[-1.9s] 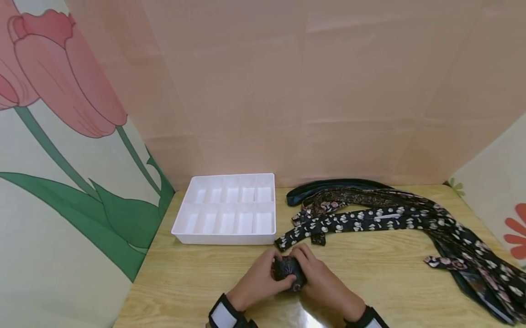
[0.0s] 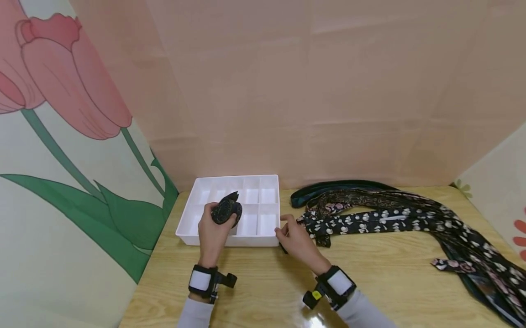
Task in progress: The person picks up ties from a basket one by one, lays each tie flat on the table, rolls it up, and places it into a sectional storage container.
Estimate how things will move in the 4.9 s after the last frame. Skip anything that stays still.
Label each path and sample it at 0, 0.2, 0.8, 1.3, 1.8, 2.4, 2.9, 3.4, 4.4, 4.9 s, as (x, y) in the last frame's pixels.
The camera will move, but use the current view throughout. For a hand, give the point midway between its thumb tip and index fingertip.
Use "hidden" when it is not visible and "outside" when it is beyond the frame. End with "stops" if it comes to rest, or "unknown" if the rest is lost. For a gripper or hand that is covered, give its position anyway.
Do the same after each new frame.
black tie with white flowers: (400, 220) (400, 220) (400, 220) (400, 220) (400, 220) (401, 219) (395, 222) (379, 244) (321, 263) (321, 259)
left hand: (241, 209) (241, 212) (244, 215) (245, 217) (243, 219) (241, 216) (291, 246) (295, 251) (226, 245) (204, 246)
right hand: (291, 224) (291, 223) (291, 224) (291, 224) (291, 224) (313, 229) (316, 245) (312, 260) (384, 268) (420, 266)

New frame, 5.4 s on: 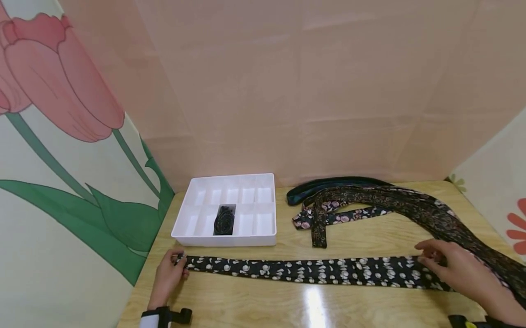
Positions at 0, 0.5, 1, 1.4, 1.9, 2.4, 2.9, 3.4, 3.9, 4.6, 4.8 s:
black tie with white flowers: (316, 272) (315, 271) (315, 271) (309, 270) (330, 269) (332, 268) (333, 269) (336, 270) stops
left hand: (197, 254) (197, 255) (198, 259) (201, 260) (208, 256) (208, 259) (222, 260) (222, 267) (225, 268) (231, 268) (230, 264)
right hand: (428, 257) (435, 269) (427, 257) (328, 271) (298, 278) (298, 279) (298, 279) (274, 271) (247, 274) (242, 276) (242, 275)

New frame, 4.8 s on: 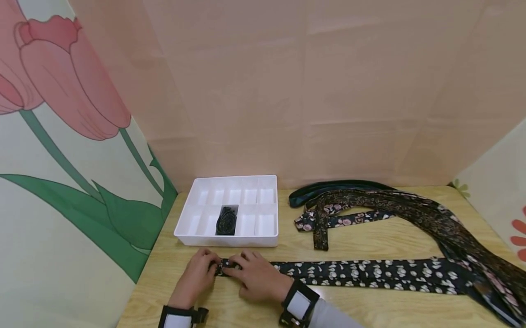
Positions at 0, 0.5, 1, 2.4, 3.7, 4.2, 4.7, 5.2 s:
black tie with white flowers: (340, 273) (342, 273) (345, 273) (352, 273) (356, 274) (356, 274) (357, 275) (353, 276)
left hand: (231, 265) (234, 266) (241, 268) (252, 270) (266, 273) (269, 275) (275, 277) (278, 277)
right hand: (244, 276) (246, 273) (250, 273) (253, 273) (264, 274) (271, 275) (274, 278) (279, 279)

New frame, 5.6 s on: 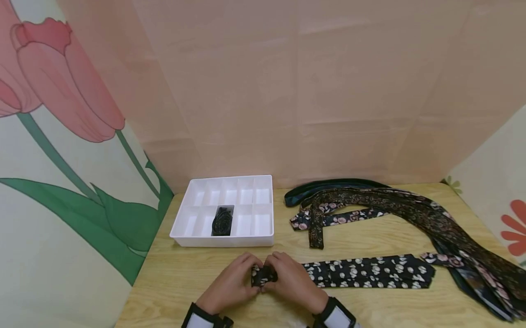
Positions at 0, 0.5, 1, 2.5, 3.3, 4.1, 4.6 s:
black tie with white flowers: (345, 273) (341, 273) (333, 274) (268, 276) (271, 279) stops
left hand: (274, 279) (275, 278) (276, 278) (281, 277) (284, 279) stops
right hand: (276, 281) (278, 278) (278, 279) (283, 279) stops

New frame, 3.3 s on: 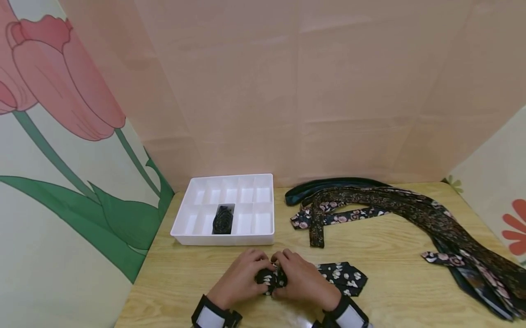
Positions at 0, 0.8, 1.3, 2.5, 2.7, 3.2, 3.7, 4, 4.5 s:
black tie with white flowers: (271, 278) (272, 277) (273, 276) (281, 279) (282, 279) (282, 277) (287, 277) (287, 280) (286, 281)
left hand: (285, 278) (283, 278) (286, 278) (295, 279) (293, 279) (294, 279) (298, 277) (301, 278) (301, 281)
right hand: (287, 280) (289, 278) (287, 278) (297, 277) (300, 279) stops

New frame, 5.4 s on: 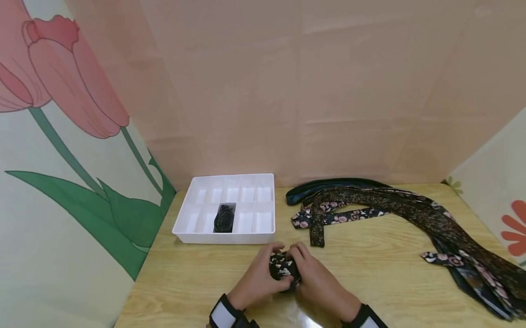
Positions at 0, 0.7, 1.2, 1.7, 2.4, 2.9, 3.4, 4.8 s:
black tie with white flowers: (284, 268) (282, 266) (265, 243) (240, 207) (245, 210) (245, 212) (244, 213) (244, 217)
left hand: (302, 260) (300, 267) (281, 242) (256, 206) (259, 210) (258, 211) (258, 216) (298, 237)
right hand: (306, 271) (301, 268) (299, 246) (285, 224) (284, 224) (284, 225) (284, 224) (321, 229)

